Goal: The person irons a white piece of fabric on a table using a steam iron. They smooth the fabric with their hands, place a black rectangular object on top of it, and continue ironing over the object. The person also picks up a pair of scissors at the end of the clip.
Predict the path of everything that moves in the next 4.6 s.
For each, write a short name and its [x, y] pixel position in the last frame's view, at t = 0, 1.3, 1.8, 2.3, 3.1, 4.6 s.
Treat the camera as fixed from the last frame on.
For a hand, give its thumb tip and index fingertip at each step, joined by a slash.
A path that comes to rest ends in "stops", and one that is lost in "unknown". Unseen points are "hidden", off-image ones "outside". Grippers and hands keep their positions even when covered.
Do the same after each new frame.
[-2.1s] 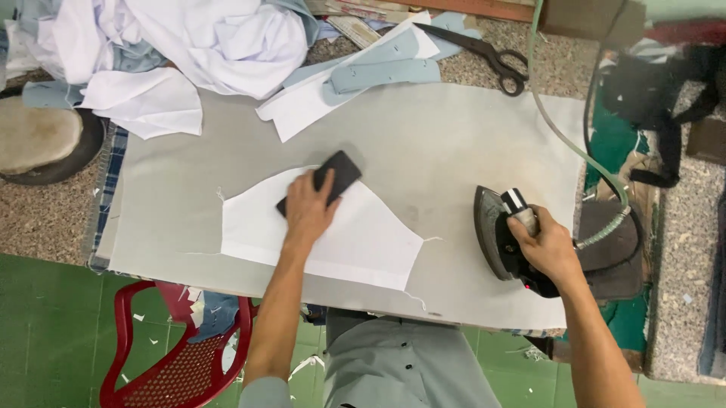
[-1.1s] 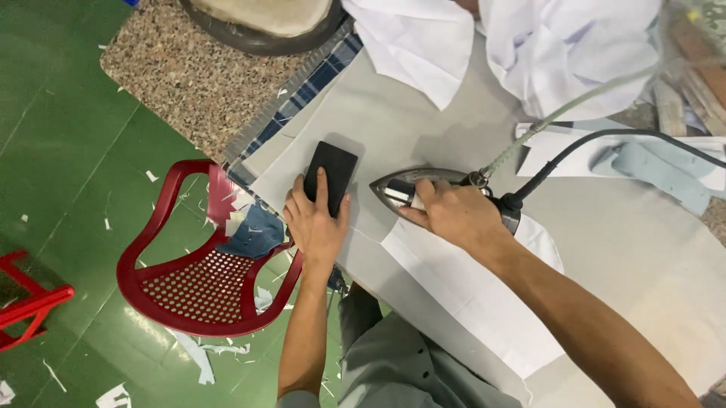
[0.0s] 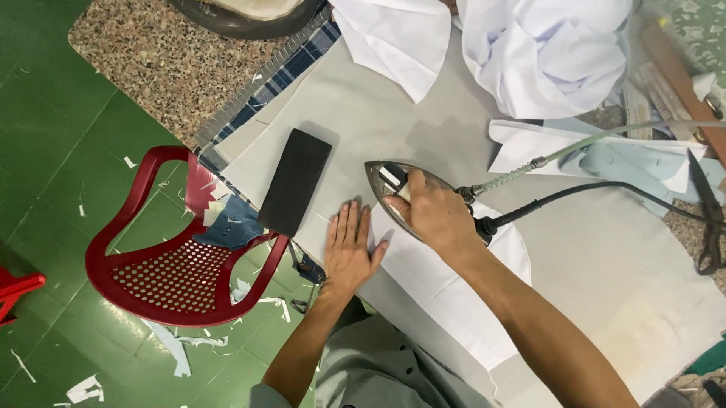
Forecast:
steam iron: [417, 202] [561, 336] [565, 338] [607, 363] [611, 379] [502, 234]
black rectangular block: [295, 182] [295, 182] [295, 182] [289, 183] [506, 321] [389, 232]
left hand: [388, 240]/[367, 208] [448, 233]/[447, 193] [437, 227]/[434, 187] [312, 180]/[287, 156] [500, 345]/[529, 336] [401, 257]/[419, 236]
right hand: [390, 199]/[415, 181] [564, 314]/[578, 325] [565, 318]/[577, 324] [617, 343]/[631, 349] [629, 366]/[636, 362] [480, 227]/[490, 201]

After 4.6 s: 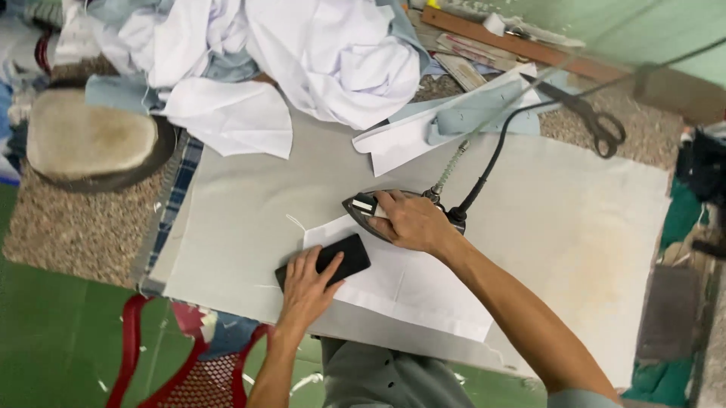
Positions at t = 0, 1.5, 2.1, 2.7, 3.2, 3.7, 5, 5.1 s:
steam iron: [397, 218] [465, 238] [479, 248] [474, 265] [377, 252] [344, 242] [356, 238] [358, 237]
black rectangular block: [323, 264] [217, 242] [217, 242] [217, 242] [215, 243] [214, 242] [277, 315] [314, 324]
left hand: [343, 279]/[344, 254] [360, 247]/[335, 215] [359, 245]/[334, 215] [302, 243]/[268, 218] [236, 252]/[199, 245] [231, 250]/[195, 246] [298, 323]/[269, 324] [334, 341]/[304, 332]
right hand: [373, 222]/[375, 197] [449, 219]/[472, 224] [468, 228]/[488, 233] [461, 254]/[479, 244] [359, 258]/[368, 233] [326, 245]/[339, 221] [332, 237]/[344, 218] [327, 234]/[348, 221]

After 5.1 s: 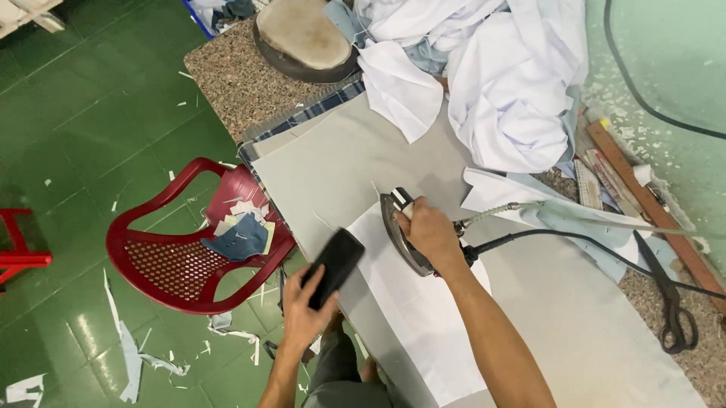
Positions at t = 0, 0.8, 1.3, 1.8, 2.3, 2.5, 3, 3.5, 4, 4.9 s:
steam iron: [416, 235] [403, 213] [397, 202] [413, 215] [489, 273] [492, 277] [457, 246] [448, 237] [431, 252] [363, 245]
black rectangular block: [331, 269] [428, 334] [428, 334] [428, 334] [428, 334] [428, 334] [428, 334] [428, 334] [430, 335] [419, 331]
left hand: [336, 293]/[323, 266] [383, 273]/[378, 251] [364, 248]/[350, 223] [373, 235]/[361, 210] [387, 227]/[391, 202] [383, 227]/[386, 202] [382, 224]/[383, 197] [381, 221]/[382, 195] [444, 393]/[436, 374] [426, 330]/[429, 331]
right hand: [397, 213]/[418, 217] [394, 206]/[405, 201] [383, 192]/[400, 190] [400, 199]/[417, 202] [478, 263]/[499, 263] [485, 274]/[501, 268] [440, 243]/[451, 232] [429, 232]/[448, 227] [414, 239]/[439, 237] [340, 237]/[365, 231]

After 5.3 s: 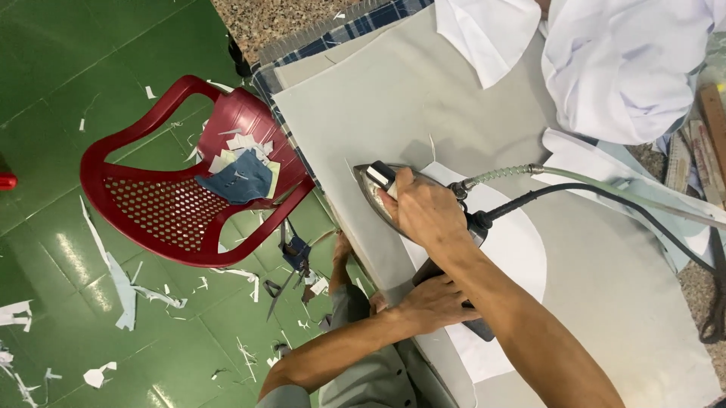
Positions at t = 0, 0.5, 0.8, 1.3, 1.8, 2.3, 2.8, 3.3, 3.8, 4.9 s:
steam iron: [408, 204] [411, 218] [410, 209] [401, 190] [396, 180] [393, 173] [389, 167] [382, 152] [396, 118] [441, 274]
black rectangular block: [456, 299] [444, 295] [445, 298] [453, 303] [455, 301] [455, 301] [431, 268] [407, 245] [412, 240] [399, 174]
left hand: [448, 307]/[488, 308] [458, 327]/[477, 305] [462, 329]/[484, 308] [468, 328]/[487, 309] [464, 327]/[484, 308] [463, 327]/[486, 308] [453, 272]/[460, 265] [429, 262]/[433, 236] [425, 259]/[436, 232] [403, 254]/[395, 236]
right hand: [379, 190]/[411, 186] [384, 207]/[410, 199] [381, 204]/[406, 193] [374, 189]/[397, 178] [365, 177]/[390, 168] [360, 174]/[385, 163] [363, 175]/[381, 155] [356, 159]/[373, 140] [370, 121]/[388, 104] [418, 275]/[433, 248]

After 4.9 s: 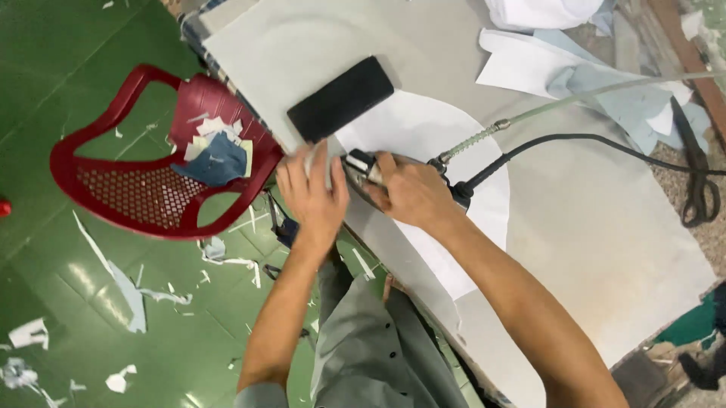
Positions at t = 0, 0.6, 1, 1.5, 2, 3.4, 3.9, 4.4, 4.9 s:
steam iron: [391, 185] [403, 207] [415, 233] [443, 271] [473, 300] [428, 252] [427, 250] [459, 282] [476, 306]
left hand: [339, 158]/[327, 141] [489, 326]/[469, 290] [488, 324]/[470, 290] [505, 358]/[497, 327] [475, 395]/[472, 374] [516, 321]/[488, 283] [509, 316]/[488, 280] [491, 360]/[495, 347] [408, 367]/[409, 359]
right hand: [367, 189]/[380, 161] [376, 188]/[399, 181] [392, 218]/[412, 208] [417, 252]/[440, 244] [447, 283]/[469, 276] [407, 238]/[423, 225] [404, 239]/[424, 224] [438, 265]/[459, 257] [456, 285]/[478, 279]

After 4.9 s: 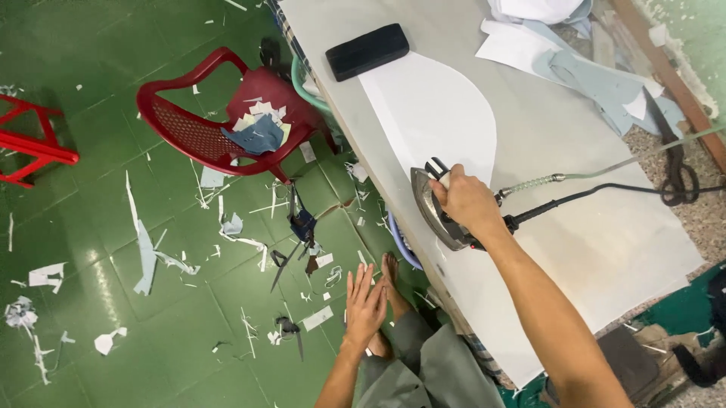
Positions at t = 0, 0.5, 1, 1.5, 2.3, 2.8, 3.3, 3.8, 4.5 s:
steam iron: [449, 209] [451, 200] [452, 164] [454, 141] [473, 200] [499, 231] [540, 256] [534, 194] [441, 80]
black rectangular block: [368, 52] [368, 52] [374, 43] [376, 48] [376, 47] [373, 46] [431, 212] [377, 46] [360, 12]
left hand: [383, 289]/[385, 279] [356, 212]/[360, 200] [388, 63]/[377, 26] [387, 52]/[386, 24] [386, 54]/[385, 23] [385, 58]/[389, 22] [422, 227]/[460, 216] [384, 58]/[395, 32] [420, 76]/[437, 53]
right hand: [432, 180]/[454, 188] [430, 187]/[452, 185] [426, 156]/[447, 154] [461, 120]/[465, 142] [499, 183]/[493, 211] [525, 208]/[522, 241] [568, 233]/[572, 263] [527, 170]/[555, 178] [445, 54]/[451, 79]

